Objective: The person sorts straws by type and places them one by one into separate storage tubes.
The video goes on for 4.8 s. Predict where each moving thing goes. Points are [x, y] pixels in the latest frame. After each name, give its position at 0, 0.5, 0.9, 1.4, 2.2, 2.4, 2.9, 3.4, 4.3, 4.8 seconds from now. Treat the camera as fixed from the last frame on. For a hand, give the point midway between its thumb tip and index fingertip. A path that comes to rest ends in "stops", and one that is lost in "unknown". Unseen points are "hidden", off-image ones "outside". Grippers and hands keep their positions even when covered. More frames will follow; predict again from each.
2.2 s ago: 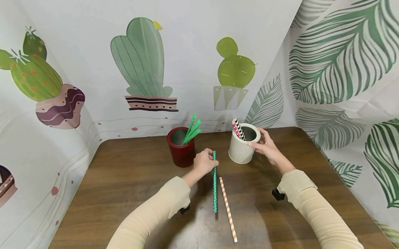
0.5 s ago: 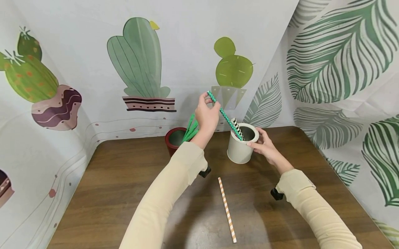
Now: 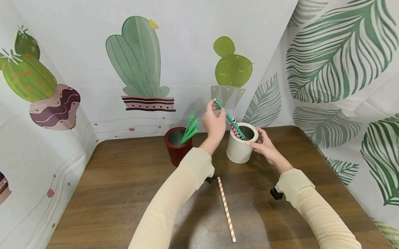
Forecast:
green polka-dot straw: [230, 120] [232, 126] [235, 129] stops
orange and white striped straw: [226, 210] [226, 210] [226, 210] [226, 210] [226, 210] [226, 210] [226, 210] [226, 210] [225, 209] [218, 208]
left hand: [221, 103] [226, 114] [233, 122] [236, 129] [231, 132] [229, 137] [225, 154] [223, 170] [223, 182] [224, 182]

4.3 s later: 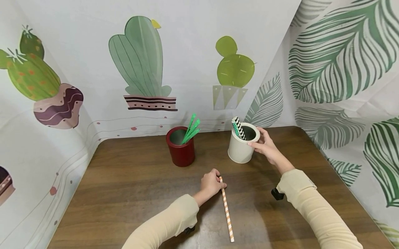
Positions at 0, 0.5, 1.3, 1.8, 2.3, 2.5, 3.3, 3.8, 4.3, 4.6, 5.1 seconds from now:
orange and white striped straw: [226, 209] [219, 208] [226, 187] [230, 162] [232, 137] [232, 127] [233, 120] [235, 127] [237, 131] stops
left hand: [224, 181] [225, 182] [228, 159] [227, 134] [223, 110] [220, 102] [221, 104] [225, 115] [232, 122] [235, 126] [235, 127]

